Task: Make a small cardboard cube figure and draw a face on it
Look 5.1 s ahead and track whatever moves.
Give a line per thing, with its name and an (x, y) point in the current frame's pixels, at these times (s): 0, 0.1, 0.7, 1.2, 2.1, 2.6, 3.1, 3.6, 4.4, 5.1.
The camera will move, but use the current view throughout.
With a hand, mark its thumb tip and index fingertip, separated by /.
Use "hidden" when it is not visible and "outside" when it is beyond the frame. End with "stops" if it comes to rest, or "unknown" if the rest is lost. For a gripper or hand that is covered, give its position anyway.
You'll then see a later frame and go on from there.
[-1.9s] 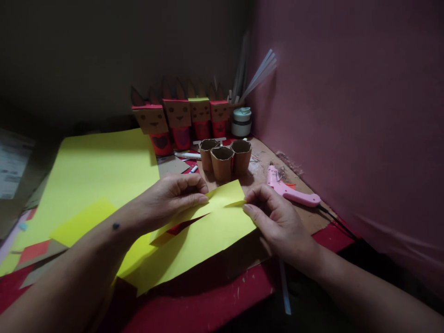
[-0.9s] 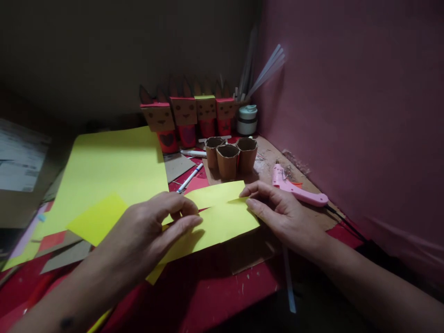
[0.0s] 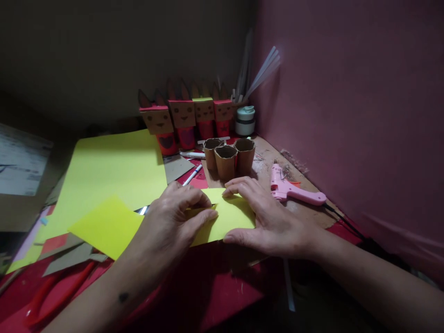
left hand: (215, 209)/(209, 218) (214, 209)/(208, 219) (213, 209)/(207, 221) (213, 208)/(211, 217) (214, 204)/(215, 212) (214, 204)/(215, 212) (215, 203)/(217, 213) (215, 203)/(220, 211) (227, 199)/(223, 187) (235, 240)/(234, 205)
right hand: (222, 240)/(223, 201) (222, 241)/(224, 203) (220, 243)/(226, 207) (219, 245)/(219, 202) (221, 247)/(219, 201) (226, 209)/(219, 190) (217, 195)/(221, 194) (217, 200)/(228, 194) (235, 200)/(237, 184) (237, 255)/(238, 210)

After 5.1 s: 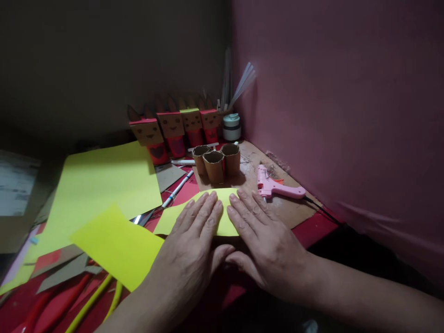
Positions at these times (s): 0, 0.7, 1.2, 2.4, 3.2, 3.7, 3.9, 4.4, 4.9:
pink hot glue gun: (273, 187) (273, 187) (273, 187) (294, 194) (279, 192) (281, 188) (282, 189) (289, 193) (289, 181)
left hand: (225, 237)/(222, 205) (210, 230)/(216, 204) (223, 237)/(212, 196) (228, 226)/(220, 211) (229, 225)/(221, 213) (230, 225)/(221, 212) (229, 225)/(221, 212) (228, 225)/(221, 213) (223, 224)/(230, 206)
right hand: (227, 250)/(226, 209) (230, 239)/(230, 202) (255, 222)/(252, 190) (298, 215)/(274, 197) (282, 210)/(275, 210) (283, 204)/(275, 207) (286, 205)/(277, 206) (295, 205)/(285, 210) (297, 186)/(289, 173)

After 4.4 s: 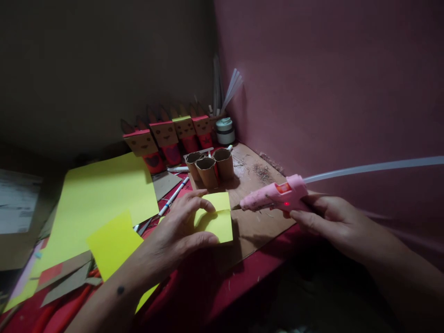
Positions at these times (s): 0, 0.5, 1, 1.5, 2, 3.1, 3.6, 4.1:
cardboard cube covered with yellow paper: (214, 218) (213, 219) (214, 216) (215, 215) (213, 217) (216, 210) (191, 233) (203, 245)
pink hot glue gun: (278, 196) (281, 182) (270, 188) (276, 192) stops
left hand: (219, 232)/(213, 220) (214, 231)/(221, 212) (225, 239)/(219, 209) (216, 233)/(218, 209) (211, 234)/(214, 209) (182, 272)/(185, 251) (176, 230)/(181, 202) (195, 246)/(193, 229)
right hand: (282, 209)/(277, 213) (289, 188)/(281, 175) (284, 196)/(270, 180) (243, 224)/(223, 209) (241, 221)/(223, 204) (224, 228)/(221, 185) (213, 249)/(216, 215) (199, 250)/(216, 197)

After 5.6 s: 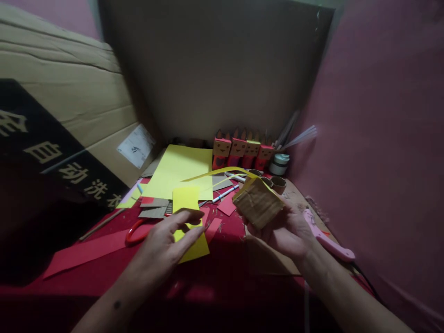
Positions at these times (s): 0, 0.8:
cardboard cube covered with yellow paper: (258, 203) (235, 198)
scissors with red and yellow handles: (147, 227) (158, 238)
left hand: (205, 224)/(206, 221) (148, 238)/(160, 225)
right hand: (267, 191)/(252, 195) (243, 197)/(238, 180)

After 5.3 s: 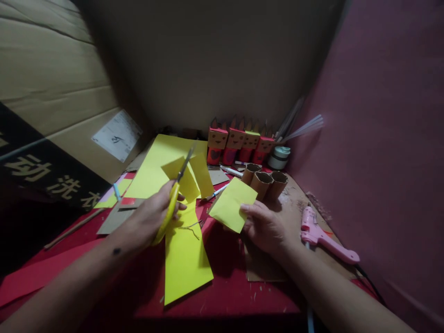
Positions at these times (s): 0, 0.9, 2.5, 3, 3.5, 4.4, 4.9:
cardboard cube covered with yellow paper: (234, 205) (233, 213) (210, 190) (210, 189) (207, 187) (228, 195) (230, 197)
scissors with red and yellow handles: hidden (211, 195) (187, 187) (186, 186) (185, 185) (209, 194) (211, 194)
right hand: (239, 207)/(231, 193) (240, 220)/(228, 194) (241, 200)/(240, 201) (240, 202)/(246, 205) (227, 216)/(237, 192) (220, 216)/(235, 184) (226, 211)/(237, 184)

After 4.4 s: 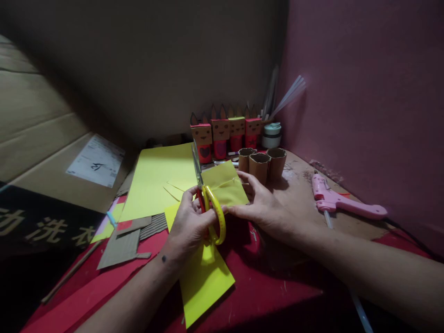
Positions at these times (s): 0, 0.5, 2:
cardboard cube covered with yellow paper: (225, 187) (227, 188) (240, 175)
scissors with red and yellow handles: (205, 191) (207, 191) (201, 216)
left hand: (230, 211)/(206, 186) (229, 214)/(208, 185) (211, 218)/(218, 201)
right hand: (222, 211)/(230, 173) (226, 203)/(231, 172) (246, 178)/(245, 161)

